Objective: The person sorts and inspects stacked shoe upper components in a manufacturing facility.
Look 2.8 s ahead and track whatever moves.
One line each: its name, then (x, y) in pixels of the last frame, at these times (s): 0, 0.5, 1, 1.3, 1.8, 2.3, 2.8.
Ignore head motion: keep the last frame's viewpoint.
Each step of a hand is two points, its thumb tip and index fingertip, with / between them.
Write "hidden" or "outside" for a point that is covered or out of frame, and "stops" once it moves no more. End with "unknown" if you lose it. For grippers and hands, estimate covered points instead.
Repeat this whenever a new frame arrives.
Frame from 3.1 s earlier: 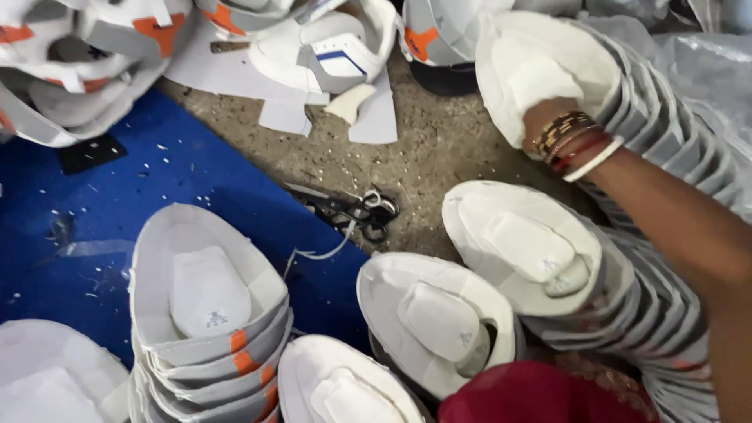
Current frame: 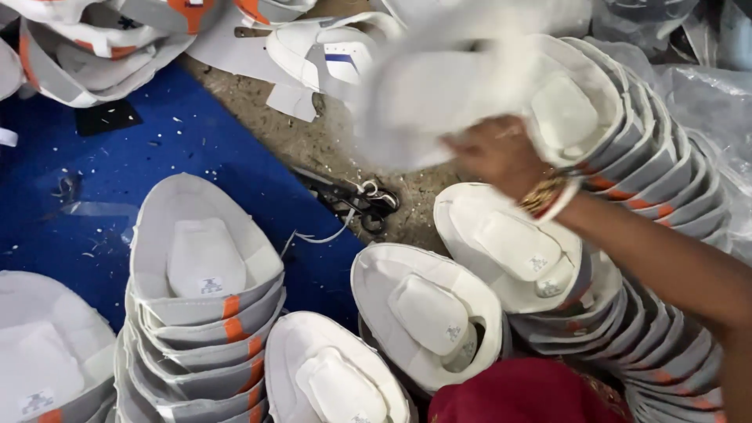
white and grey shoe upper with blue stripes: (441, 88) (452, 18) (277, 133) (220, 364) (254, 370) (259, 378) (269, 372)
right hand: (466, 155)/(450, 142) (452, 71)/(453, 37) (378, 112)/(348, 94) (265, 320)/(237, 325) (290, 331)/(279, 332) (303, 336)/(292, 334) (285, 333)/(266, 358)

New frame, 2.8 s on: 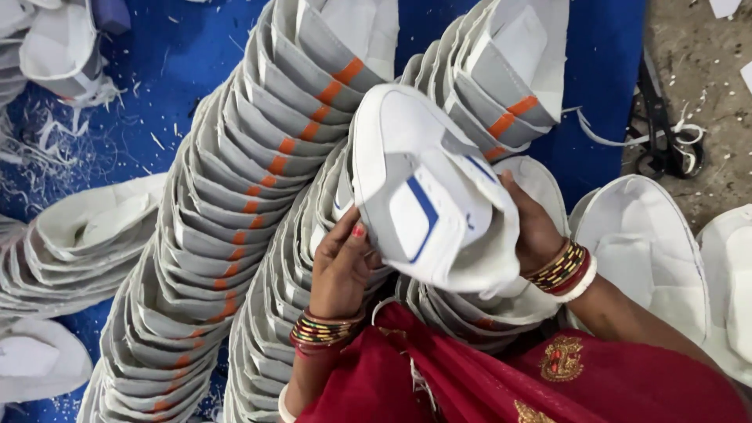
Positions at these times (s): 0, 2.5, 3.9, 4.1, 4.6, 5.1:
white and grey shoe upper with blue stripes: (432, 190) (559, 52) stops
white and grey shoe upper with blue stripes: hidden outside (392, 217) (391, 216) (407, 209) (438, 185)
right hand: (503, 177)/(464, 180) outside (460, 235)/(452, 191) (460, 234)/(453, 192) (488, 211)/(475, 176) (509, 207)/(502, 171)

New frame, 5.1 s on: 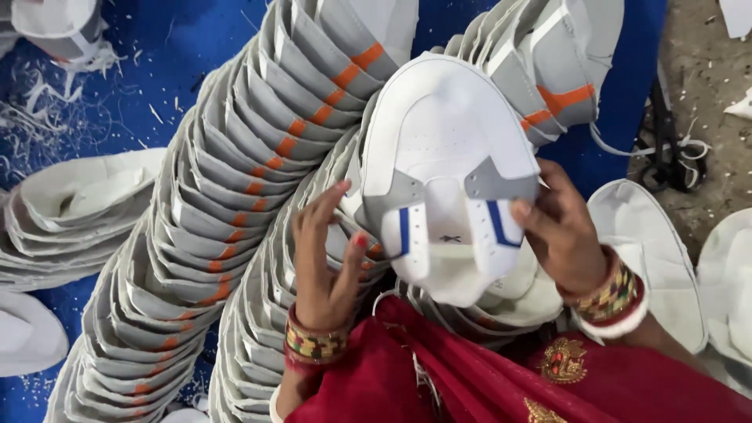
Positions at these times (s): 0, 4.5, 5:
white and grey shoe upper with blue stripes: hidden outside (355, 234)
left hand: (365, 240)/(342, 188) (355, 256)/(337, 220) (342, 274)/(346, 245)
right hand: (518, 206)/(513, 170) outside (446, 357)/(429, 323)

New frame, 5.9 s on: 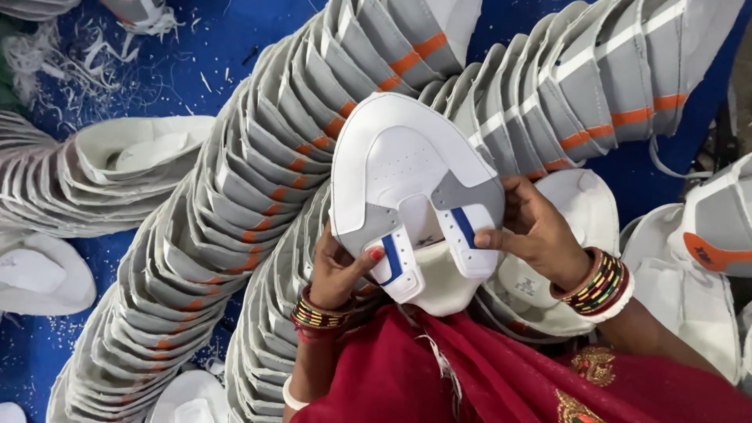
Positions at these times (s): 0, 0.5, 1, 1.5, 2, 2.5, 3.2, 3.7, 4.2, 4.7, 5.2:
white and grey shoe upper with blue stripes: (415, 202) (431, 192) (424, 178) (414, 201) (471, 227) (448, 230) (469, 223) outside (675, 297) (675, 307) (665, 307)
grey shoe upper with orange heel tab: (719, 221) (719, 221) (719, 221) (719, 221) (719, 221) (719, 221) (719, 221) (719, 221) (719, 221) outside outside
left hand: (376, 252)/(362, 211) (375, 238)/(364, 189) (375, 227)/(367, 194) (327, 206)/(364, 195) (313, 206)/(328, 166) (306, 195)/(347, 185) (334, 197)/(295, 174) (422, 196)/(408, 159) (601, 365)/(651, 349) (595, 356)/(589, 346) (587, 341)/(572, 332)
right hand: (480, 237)/(482, 186) (507, 185)/(491, 172) (409, 313)/(385, 276) (432, 318)/(427, 274) (557, 273)/(542, 237) (511, 235)/(493, 208) (556, 194)/(518, 178) (689, 373)/(680, 343) outside outside (661, 217)/(685, 178)

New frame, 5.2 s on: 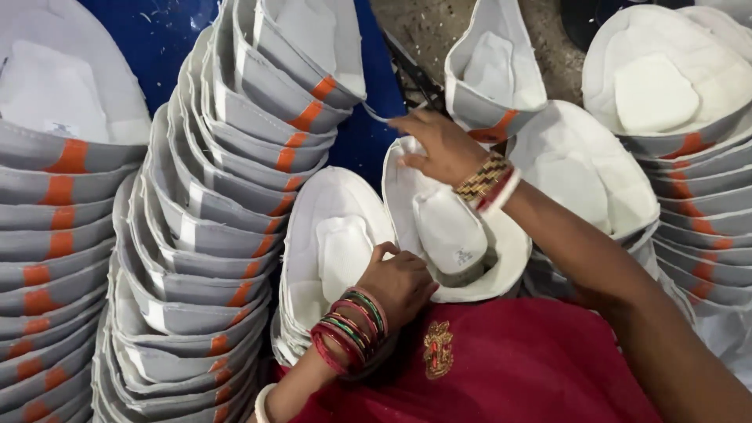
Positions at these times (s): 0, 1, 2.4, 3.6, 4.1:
white and grey shoe upper with blue stripes: (456, 221) (455, 218) (408, 106) (237, 254) (227, 252)
left hand: (431, 289)/(422, 288) (430, 282)/(425, 282) (333, 280)/(338, 245) (236, 336)/(165, 287) (240, 336)/(165, 290)
right hand: (402, 162)/(392, 125) (399, 148)/(396, 141) (431, 239)/(415, 222) (364, 233)/(332, 218) (353, 256)/(317, 205)

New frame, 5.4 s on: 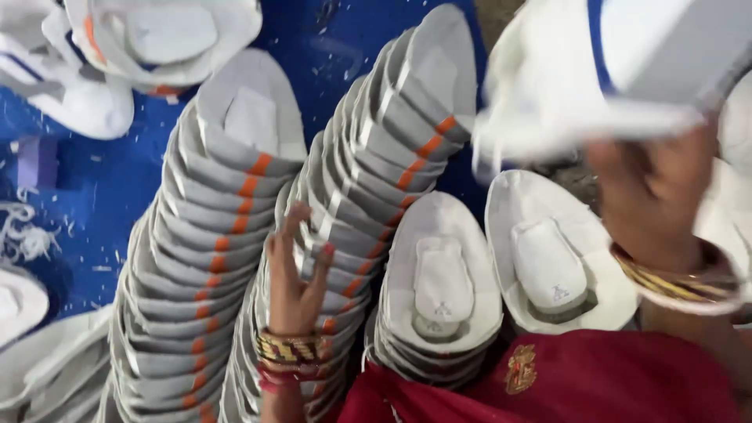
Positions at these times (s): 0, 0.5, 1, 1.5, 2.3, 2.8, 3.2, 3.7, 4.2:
white and grey shoe upper with blue stripes: (605, 76) (440, 31) (430, 38) (425, 64) stops
white and grey shoe upper with blue stripes: outside outside outside outside outside (358, 188) (360, 198) stops
left hand: (329, 249)/(298, 208) (345, 214)/(315, 165) (340, 223)/(301, 177) (334, 225)/(295, 184) (332, 218)/(293, 178) (356, 263)/(296, 221) (363, 264)/(299, 225) (361, 267)/(300, 225) (357, 269)/(299, 229)
right hand: (598, 148)/(607, 115) (390, 89)/(393, 92) (384, 93)/(393, 98) (483, 15)/(461, 21) outside (429, 184)/(400, 146) (416, 200)/(397, 168) (415, 201)/(394, 169) (414, 206)/(395, 172)

